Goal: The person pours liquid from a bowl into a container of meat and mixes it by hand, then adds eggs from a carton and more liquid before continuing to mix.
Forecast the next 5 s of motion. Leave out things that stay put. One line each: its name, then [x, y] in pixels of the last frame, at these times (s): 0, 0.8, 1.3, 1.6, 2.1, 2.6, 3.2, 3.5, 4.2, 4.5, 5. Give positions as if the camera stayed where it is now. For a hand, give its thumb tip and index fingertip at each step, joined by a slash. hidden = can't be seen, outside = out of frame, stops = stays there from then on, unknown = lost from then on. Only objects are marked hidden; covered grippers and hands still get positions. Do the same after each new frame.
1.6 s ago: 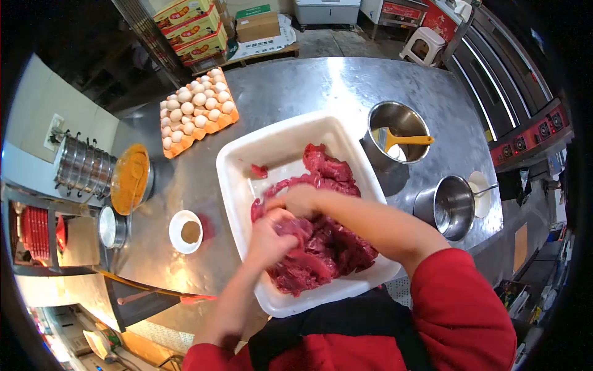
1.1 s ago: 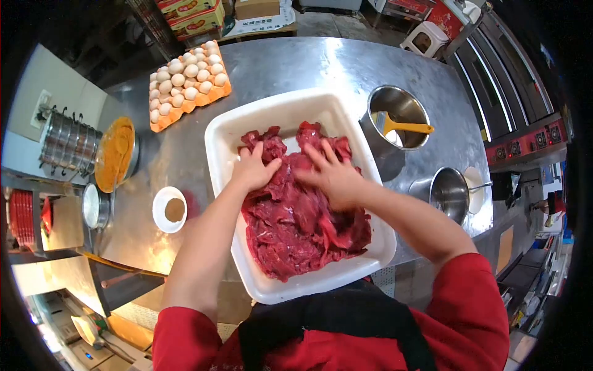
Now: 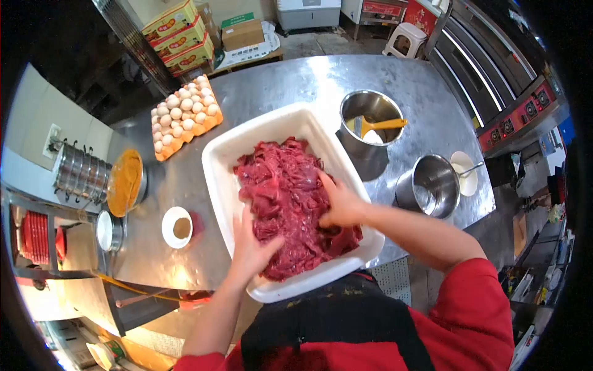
pile of raw red meat slices: [292, 209] [288, 195] [285, 194] [289, 202] [292, 201] [310, 200] [312, 202] [330, 203] stops
orange tray of eggs: [185, 116] [185, 116] [185, 116] [185, 116] [185, 116] [185, 116] [185, 116] [185, 116] [188, 115] [190, 116] [207, 138]
left hand: [280, 239]/[250, 208] [276, 203]/[257, 176] [276, 214]/[290, 220] [253, 181]/[262, 173] [272, 161]/[269, 147] [328, 265]/[330, 255] [235, 171]/[235, 166] [214, 155]/[211, 151] [218, 129]/[216, 124] [215, 130]/[215, 125] [232, 173]/[234, 171]
right hand: [321, 223]/[324, 169] [280, 181]/[273, 163] [276, 236]/[288, 217] [267, 194]/[257, 158] [318, 265]/[305, 258] [294, 201]/[291, 176] [357, 249]/[357, 242] [379, 231]/[383, 230] [398, 249]/[403, 258] [397, 251]/[402, 259] [397, 254]/[403, 261]

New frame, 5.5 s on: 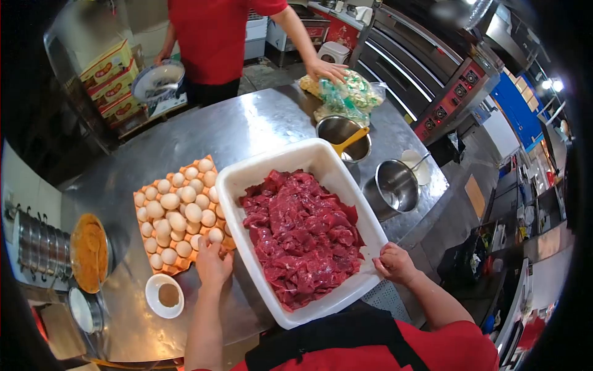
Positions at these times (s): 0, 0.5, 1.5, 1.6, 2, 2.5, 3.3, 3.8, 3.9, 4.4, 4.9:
orange tray of eggs: [183, 215] [190, 236] stops
steel bowl of clear liquid: [394, 187] [394, 187] [414, 201] [404, 204] [387, 157] [417, 200] [395, 191] stops
left hand: [230, 253]/[222, 253] [240, 269]/[229, 273] [314, 270]/[314, 249] [324, 254]/[323, 237] [346, 232]/[339, 203] [310, 219]/[292, 210] [280, 234]/[268, 214] [297, 231]/[297, 230] [294, 233]/[294, 229] [332, 251]/[318, 242] [303, 245]/[305, 241]
right hand: [375, 261]/[385, 265] [406, 217]/[410, 218] [442, 184]/[448, 190] [433, 183]/[440, 188] [422, 150]/[428, 157] [440, 206]/[443, 208] [331, 219]/[330, 199] [309, 235]/[296, 220] [311, 235]/[295, 216] [320, 207]/[312, 182] [318, 266]/[306, 242]

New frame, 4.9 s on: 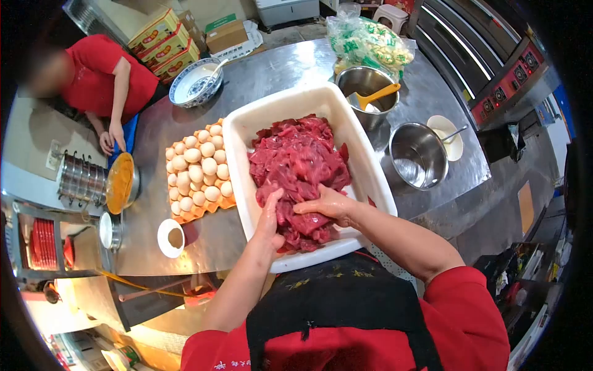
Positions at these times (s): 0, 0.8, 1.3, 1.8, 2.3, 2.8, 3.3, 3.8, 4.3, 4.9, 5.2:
pile of raw red meat slices: [298, 176] [298, 172] [305, 172] [299, 178] [296, 175] [303, 179] [298, 183] [305, 182] [303, 175] [305, 179] [309, 170]
left hand: [282, 184]/[295, 185] [253, 167]/[248, 157] [271, 176]/[266, 164] [267, 175]/[263, 165] [257, 174]/[248, 160] [255, 172]/[251, 161] [252, 171]/[247, 161] [269, 174]/[261, 162] [277, 173]/[270, 166] [289, 169]/[293, 176] [272, 137]/[270, 119]
right hand: [294, 210]/[300, 187] [261, 221]/[257, 206] [348, 172]/[344, 167] [303, 242]/[310, 223] [269, 156]/[264, 138] [333, 194]/[320, 184] [265, 214]/[266, 194] [312, 147]/[300, 129] [334, 218]/[323, 211] [296, 185]/[304, 162] [295, 128]/[295, 112]

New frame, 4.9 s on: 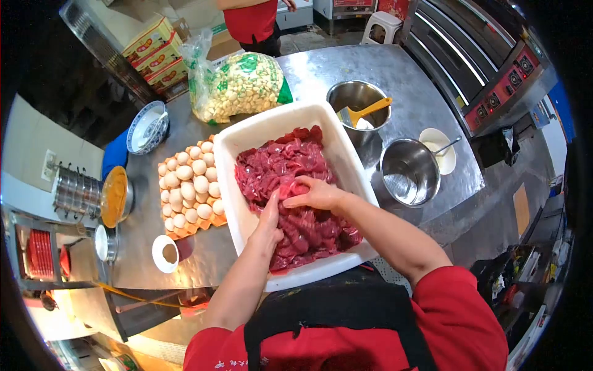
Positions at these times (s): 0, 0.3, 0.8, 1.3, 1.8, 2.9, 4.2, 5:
pile of raw red meat slices: [295, 198] [297, 195] [295, 195] [288, 192] [291, 194] [301, 191] [310, 199] [306, 206]
left hand: [279, 188]/[283, 193] [259, 163]/[257, 143] [288, 239]/[268, 219] [271, 177]/[269, 163] [287, 253]/[268, 222] [298, 169]/[280, 154] [302, 264]/[307, 244] [351, 215]/[346, 200]
right hand: [285, 207]/[294, 181] [282, 155]/[281, 136] [330, 236]/[341, 203] [291, 203]/[278, 177] [351, 228]/[352, 228] [347, 250]/[355, 246] [349, 243]/[357, 247] [351, 243]/[357, 243]

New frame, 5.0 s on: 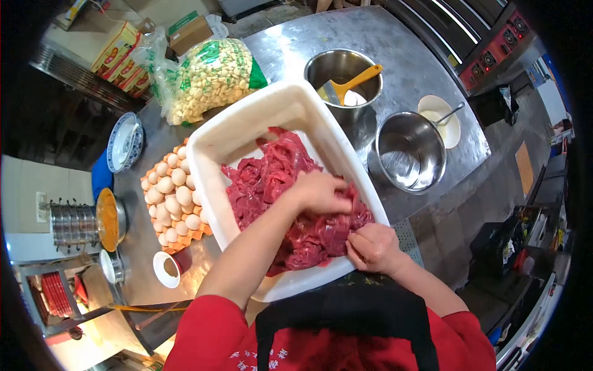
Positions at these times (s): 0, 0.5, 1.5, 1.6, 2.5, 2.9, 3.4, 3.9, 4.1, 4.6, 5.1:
pile of raw red meat slices: [296, 204] [294, 204] [297, 201] [296, 200] [261, 211] [283, 194] [259, 201] [281, 202] [278, 196] [285, 197] [277, 197]
left hand: [347, 210]/[341, 190] [253, 187]/[252, 156] [260, 176]/[248, 144] [261, 164]/[231, 145] [247, 215]/[225, 182] [274, 229]/[265, 223] [236, 213]/[234, 192] [241, 236]/[227, 220] [230, 229]/[222, 218] [230, 233]/[223, 227] [235, 233]/[231, 228]
right hand: [350, 244]/[357, 244] [349, 249]/[356, 250] [348, 248]/[355, 248] [348, 247]/[348, 238] [252, 166]/[241, 148] [314, 235]/[322, 199] [258, 173]/[253, 153] [254, 169]/[255, 142] [264, 249]/[251, 227] [272, 143]/[267, 122] [305, 265]/[296, 258]

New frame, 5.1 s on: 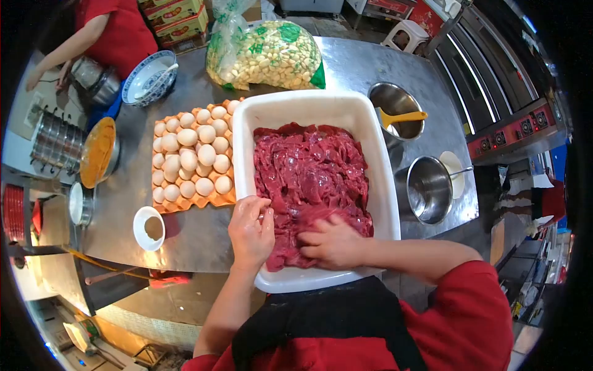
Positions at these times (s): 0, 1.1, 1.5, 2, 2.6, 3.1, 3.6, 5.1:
pile of raw red meat slices: [310, 190] [315, 192] [317, 195] [341, 181] [324, 189] [328, 193] [313, 193] [336, 192]
left hand: [268, 211]/[267, 204] [295, 205]/[263, 183] [298, 170]/[307, 170] [335, 194]/[326, 170] [312, 190]/[313, 183] [328, 227]/[322, 195] [305, 159]/[283, 148] [338, 262]/[355, 228]
right hand: [318, 263]/[310, 254] [348, 222]/[358, 187] [310, 196]/[315, 171] [353, 139]/[343, 114] [314, 225]/[309, 198] [345, 165]/[340, 155] [311, 160]/[320, 146] [369, 241]/[373, 241]

